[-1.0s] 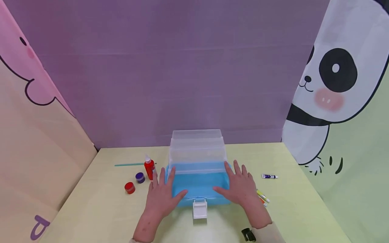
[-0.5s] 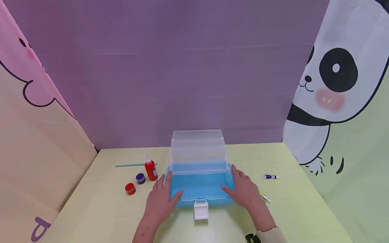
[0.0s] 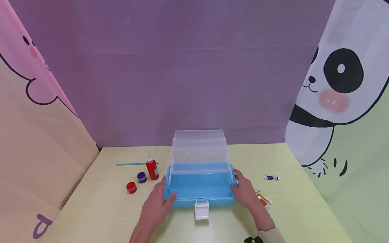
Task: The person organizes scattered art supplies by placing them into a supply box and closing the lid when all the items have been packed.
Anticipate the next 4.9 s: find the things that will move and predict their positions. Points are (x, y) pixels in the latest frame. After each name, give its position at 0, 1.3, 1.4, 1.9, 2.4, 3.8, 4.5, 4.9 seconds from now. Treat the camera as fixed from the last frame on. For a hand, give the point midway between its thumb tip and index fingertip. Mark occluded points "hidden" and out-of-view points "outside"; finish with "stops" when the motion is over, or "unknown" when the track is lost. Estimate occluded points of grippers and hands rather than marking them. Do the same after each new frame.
red paint bottle: (153, 168) (153, 168) (153, 168) (153, 168) (152, 169) (154, 162) (163, 166) (171, 169)
left hand: (167, 182) (143, 174) (142, 173) (144, 169) (147, 168) (149, 164) (157, 169) (164, 171)

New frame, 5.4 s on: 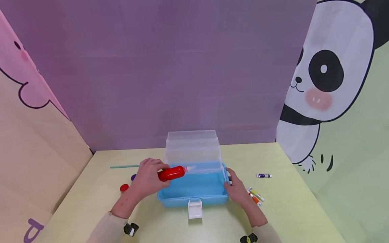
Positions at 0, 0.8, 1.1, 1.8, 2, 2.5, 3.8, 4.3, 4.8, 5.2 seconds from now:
red paint bottle: (173, 173) (182, 176) (185, 177) (188, 179) (190, 187) stops
left hand: (165, 175) (173, 177) (176, 178) (178, 180) (179, 177) (172, 175) (161, 176) stops

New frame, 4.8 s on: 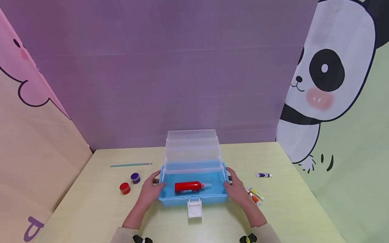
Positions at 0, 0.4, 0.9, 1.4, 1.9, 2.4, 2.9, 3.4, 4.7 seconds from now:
purple paint tube: (264, 175) (264, 175) (264, 175) (264, 175) (264, 175) (264, 175) (263, 175) (261, 174) (241, 161)
right hand: (218, 173) (218, 173) (217, 172) (239, 168) (263, 167) (266, 170) (262, 171) (260, 174) (241, 163)

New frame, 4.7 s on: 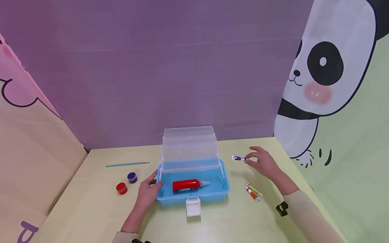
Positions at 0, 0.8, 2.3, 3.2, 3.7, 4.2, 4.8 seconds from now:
purple paint tube: (239, 159) (218, 153) (203, 153) (201, 162) stops
right hand: (239, 160) (219, 153) (205, 154) (212, 148) (224, 152) (242, 160) (251, 178)

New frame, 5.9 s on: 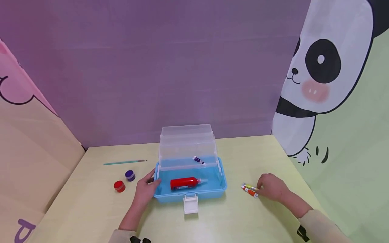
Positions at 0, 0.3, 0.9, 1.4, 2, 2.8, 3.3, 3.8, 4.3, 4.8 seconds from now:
yellow paint tube: (250, 187) (250, 187) (245, 180) (237, 166) (229, 158) (211, 150) (206, 149) (204, 150) (203, 150) (203, 157)
right hand: (250, 190) (250, 189) (245, 180) (237, 169) (228, 161) (211, 152) (206, 152) stops

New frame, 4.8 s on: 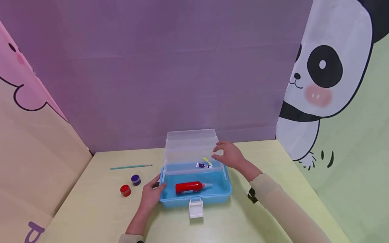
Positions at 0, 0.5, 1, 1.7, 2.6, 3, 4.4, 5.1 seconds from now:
orange paint tube: (252, 194) (252, 194) (252, 194) (252, 194) (254, 195) (254, 195) (250, 187) (237, 168)
right hand: (208, 154) (219, 155) (231, 163) (243, 181) (250, 200) (251, 199) (248, 190) (234, 171)

